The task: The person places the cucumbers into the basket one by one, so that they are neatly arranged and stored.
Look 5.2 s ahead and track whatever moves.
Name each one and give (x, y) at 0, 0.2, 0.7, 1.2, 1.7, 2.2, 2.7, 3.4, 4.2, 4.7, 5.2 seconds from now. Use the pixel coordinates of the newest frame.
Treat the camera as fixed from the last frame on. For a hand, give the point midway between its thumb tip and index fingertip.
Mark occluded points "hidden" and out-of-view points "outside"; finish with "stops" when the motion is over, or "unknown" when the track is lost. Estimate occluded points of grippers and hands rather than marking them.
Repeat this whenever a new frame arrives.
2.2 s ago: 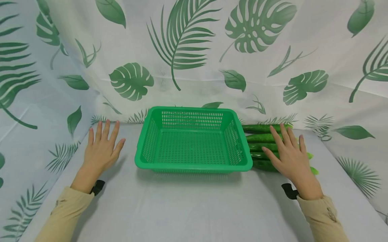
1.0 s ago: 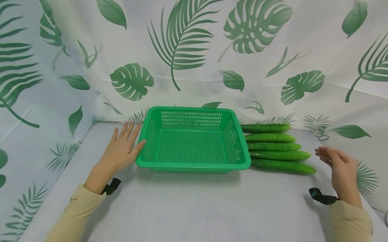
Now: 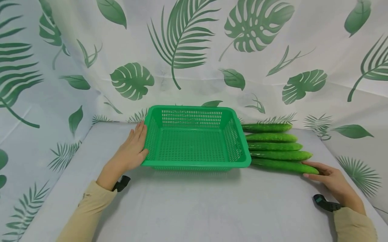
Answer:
green cucumber: (283, 166) (285, 166) (289, 166) (296, 159) (302, 142) (297, 113) (254, 92) (204, 113) (192, 126) stops
right hand: (309, 166) (311, 165) (317, 165) (328, 157) (337, 138) (335, 111) (292, 92) (233, 106) (221, 121) (224, 119) (236, 102)

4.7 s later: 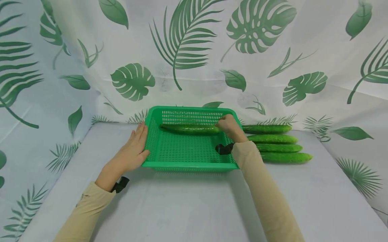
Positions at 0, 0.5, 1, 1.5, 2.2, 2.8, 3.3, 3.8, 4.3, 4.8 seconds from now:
green cucumber: (281, 157) (281, 157) (281, 157) (281, 157) (281, 157) (280, 156) (284, 159) (287, 161) (288, 161) (294, 152)
right hand: (225, 120) (237, 103) (292, 101) (323, 127) (311, 150) (305, 153) unknown

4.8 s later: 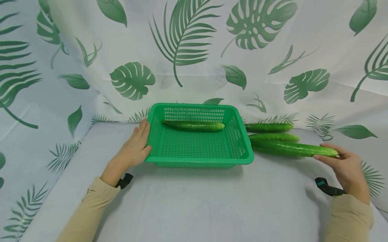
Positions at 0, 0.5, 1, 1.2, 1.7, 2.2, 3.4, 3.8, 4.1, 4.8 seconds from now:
green cucumber: (293, 149) (296, 126) (270, 100) (252, 97) (212, 103) (197, 123) (193, 134) stops
right hand: (322, 149) (329, 133) (305, 105) (286, 98) (242, 100) (221, 114) (227, 122) (242, 108) (279, 100) (335, 122)

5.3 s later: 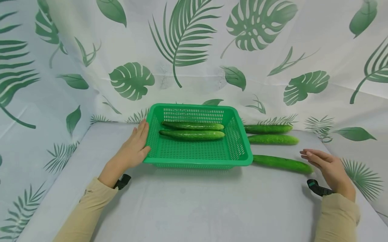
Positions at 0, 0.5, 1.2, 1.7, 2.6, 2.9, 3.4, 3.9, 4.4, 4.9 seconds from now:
green cucumber: (281, 163) (281, 163) (283, 162) (288, 156) (293, 123) (280, 108) (242, 95) (205, 110) (191, 135) (191, 141)
right hand: (310, 153) (299, 164) (301, 163) (311, 157) (323, 131) (311, 116) (273, 97) (231, 105) (216, 125) (219, 134)

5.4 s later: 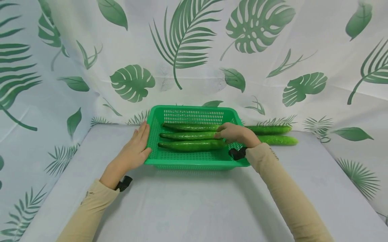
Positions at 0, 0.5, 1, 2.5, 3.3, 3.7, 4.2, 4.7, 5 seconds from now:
green cucumber: (272, 140) (272, 140) (272, 140) (271, 140) (271, 140) (274, 139) (282, 131) (293, 109) (282, 96)
right hand: (221, 133) (233, 119) (282, 99) (290, 142) (288, 143) (292, 142) (306, 132) (321, 114) (314, 104)

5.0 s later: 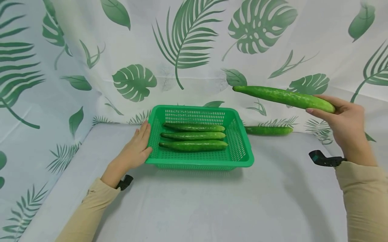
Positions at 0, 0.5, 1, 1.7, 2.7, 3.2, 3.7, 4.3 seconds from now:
green cucumber: (284, 97) (240, 100) (203, 132) (196, 148) (193, 153) stops
right hand: (316, 105) (275, 105) (234, 131) (223, 150) (228, 149) (227, 149) (229, 140) (267, 113)

